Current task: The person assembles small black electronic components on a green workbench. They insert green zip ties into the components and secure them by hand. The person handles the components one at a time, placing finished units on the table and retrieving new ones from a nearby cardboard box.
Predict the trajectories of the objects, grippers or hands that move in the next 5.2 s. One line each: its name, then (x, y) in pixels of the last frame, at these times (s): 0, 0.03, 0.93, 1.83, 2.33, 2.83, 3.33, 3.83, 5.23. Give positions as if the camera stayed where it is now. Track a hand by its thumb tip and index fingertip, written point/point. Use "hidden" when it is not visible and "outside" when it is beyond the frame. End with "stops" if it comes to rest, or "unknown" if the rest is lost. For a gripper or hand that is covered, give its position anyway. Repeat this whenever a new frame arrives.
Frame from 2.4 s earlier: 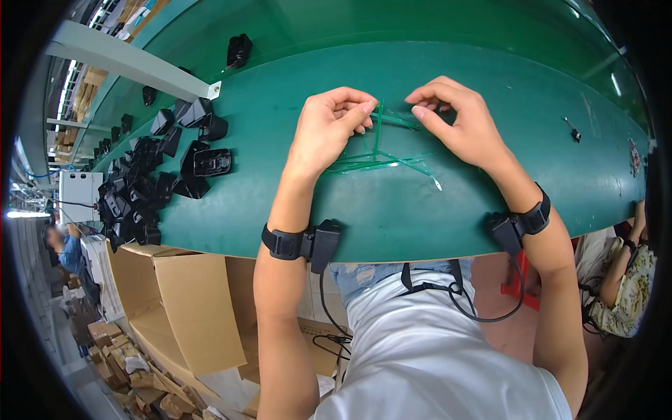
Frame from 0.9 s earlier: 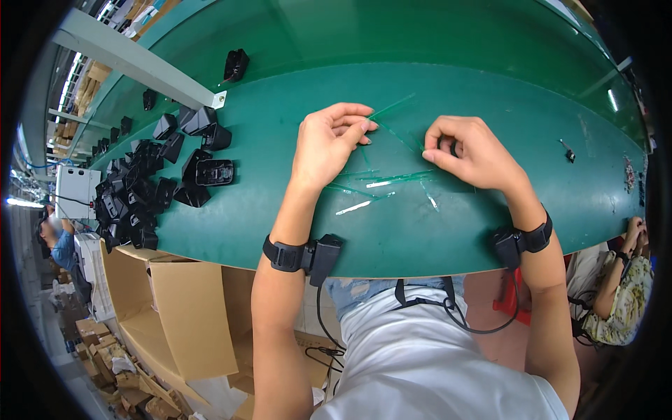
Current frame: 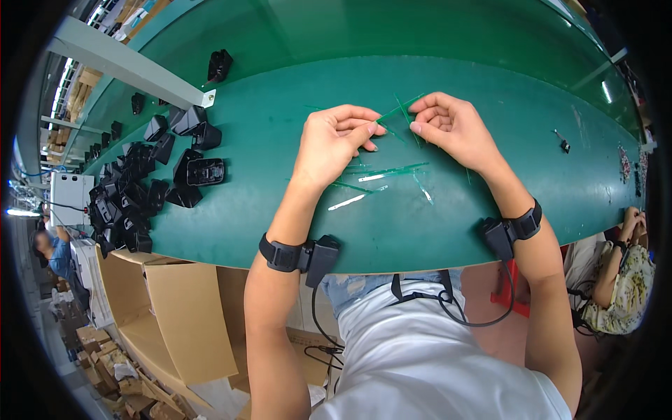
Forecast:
thin green plastic strip: (405, 115) (405, 115) hidden (418, 106) (421, 108) (418, 109) (416, 110) (411, 117) (421, 120)
thin green plastic strip: (394, 170) (394, 170) (389, 176) (407, 131) (407, 132) (397, 129) (402, 122) (391, 132) (395, 137)
right hand: (414, 124)/(415, 112) (414, 122)/(415, 111) (418, 167)/(423, 163) (426, 118)/(429, 124) (431, 123)/(435, 127) (412, 144)/(421, 131) (404, 145)/(416, 148) (403, 142)/(411, 143) (423, 134)/(431, 137)

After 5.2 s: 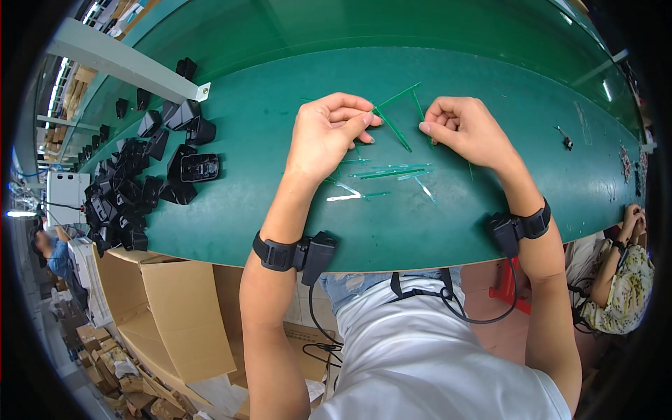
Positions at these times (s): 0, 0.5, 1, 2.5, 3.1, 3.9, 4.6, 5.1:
thin green plastic strip: (393, 173) (393, 173) (393, 173) (394, 165) (433, 128) (421, 132) (439, 116) (431, 116)
right hand: (424, 127)/(432, 131) (425, 117)/(433, 123) (426, 117)/(431, 124) (409, 164)/(416, 158) (449, 132)/(448, 124) (434, 130)/(435, 125) (439, 114)/(441, 114) (441, 99)/(438, 85)

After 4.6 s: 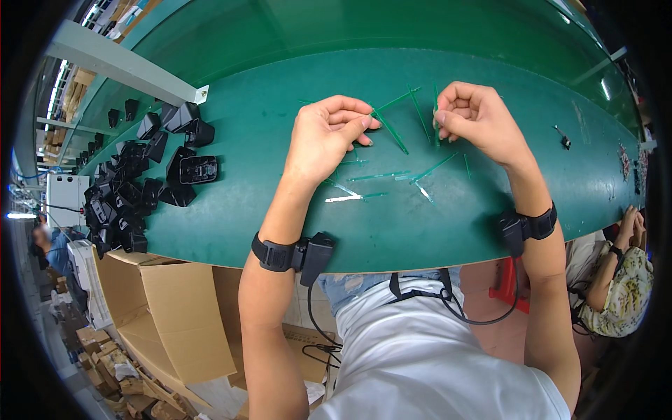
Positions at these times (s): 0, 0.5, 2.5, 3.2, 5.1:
thin green plastic strip: (436, 117) (428, 117) (418, 137) hidden hidden
black plastic housing: (200, 133) (200, 133) (200, 133) (200, 133) (211, 124)
right hand: (436, 115)/(438, 114) (438, 100)/(435, 85) (436, 110)/(432, 107) (425, 135)/(426, 110) outside

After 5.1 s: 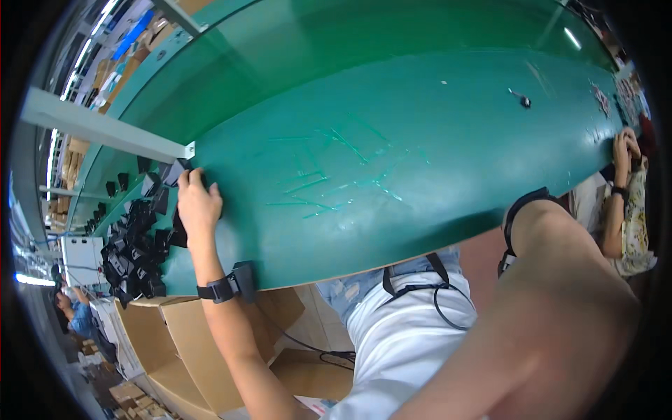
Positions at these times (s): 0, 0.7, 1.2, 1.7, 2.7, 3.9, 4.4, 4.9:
black plastic housing: (197, 180) (254, 177) (239, 178) (306, 101) (313, 119) (299, 126) (305, 124) (321, 129)
small black wired component: hidden (546, 85) hidden hidden (371, 96) (346, 125) (352, 120) (344, 134)
left hand: (211, 185)/(197, 170) (258, 186)/(255, 162) (253, 188)/(245, 167) (326, 112)/(304, 84) (314, 119)/(325, 103) (290, 129)/(322, 122) (323, 149)/(307, 109) (345, 154)/(329, 117)
right hand: outside (461, 409)/outside (499, 87)/(505, 66) unknown

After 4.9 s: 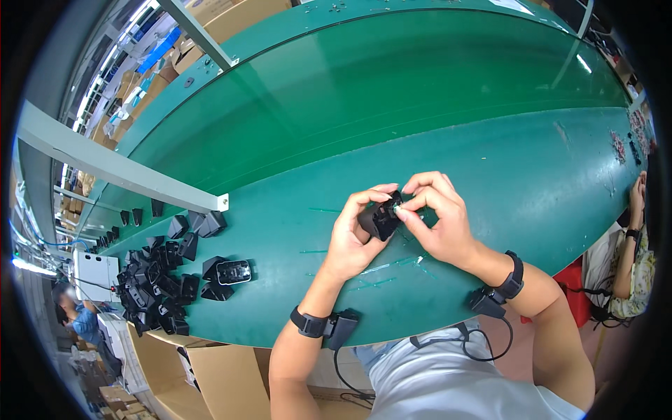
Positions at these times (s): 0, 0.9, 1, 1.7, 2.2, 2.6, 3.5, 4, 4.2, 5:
black plastic housing: (382, 216) (393, 232) (393, 234) (373, 220) (372, 221) (373, 223) (391, 106) (344, 130) stops
black plastic housing: (233, 272) (233, 272) (233, 272) (233, 272) (233, 272) (233, 272) (233, 272) (233, 272) (233, 272) (217, 281)
small black wired component: (378, 243) (378, 243) (378, 243) (378, 243) (378, 243) (378, 243) (378, 243) (378, 243) (399, 245) hidden
left hand: (396, 234)/(386, 198) (390, 238)/(400, 208) (391, 238)/(399, 207) (371, 206)/(381, 185) (377, 202)/(384, 185) (370, 194)/(377, 181) (316, 180)/(306, 172) (322, 192)/(297, 176) (323, 191)/(299, 173) (257, 255)/(236, 242)
right hand: (402, 214)/(409, 210) (396, 222)/(403, 221) (397, 223)/(403, 222) (397, 240)/(392, 219) (397, 245)/(396, 226) (395, 245)/(393, 229) (398, 122)/(395, 106) (409, 258)/(388, 221) (409, 248)/(388, 225) (405, 224)/(401, 209)

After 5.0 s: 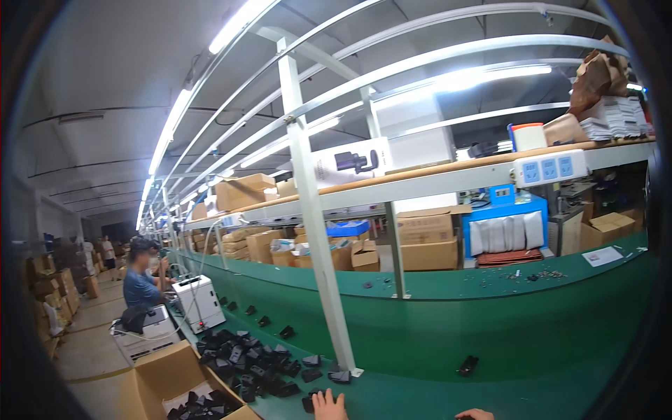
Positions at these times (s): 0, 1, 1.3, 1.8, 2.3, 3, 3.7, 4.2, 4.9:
black plastic housing: (314, 400) (462, 405) (456, 415) (459, 408) (465, 414) (460, 415) (456, 404) (461, 405) (463, 408)
small black wired component: hidden (484, 410) (473, 411) (479, 410) (479, 413) (474, 412) (461, 414) (463, 412) (466, 412)
left hand: (343, 410)/(339, 394) (473, 410)/(468, 398) outside/(464, 411) (472, 415)/(467, 415) (473, 413)/(469, 415) (468, 418)/(467, 410) (453, 419)/(458, 406) (456, 414)/(467, 403) (461, 413)/(468, 405)
right hand: outside/(457, 416) (475, 412)/(478, 403) (476, 416)/(475, 404) (487, 410)/(485, 409) (485, 414)/(485, 409) (482, 415)/(487, 408) outside/(469, 414) stops

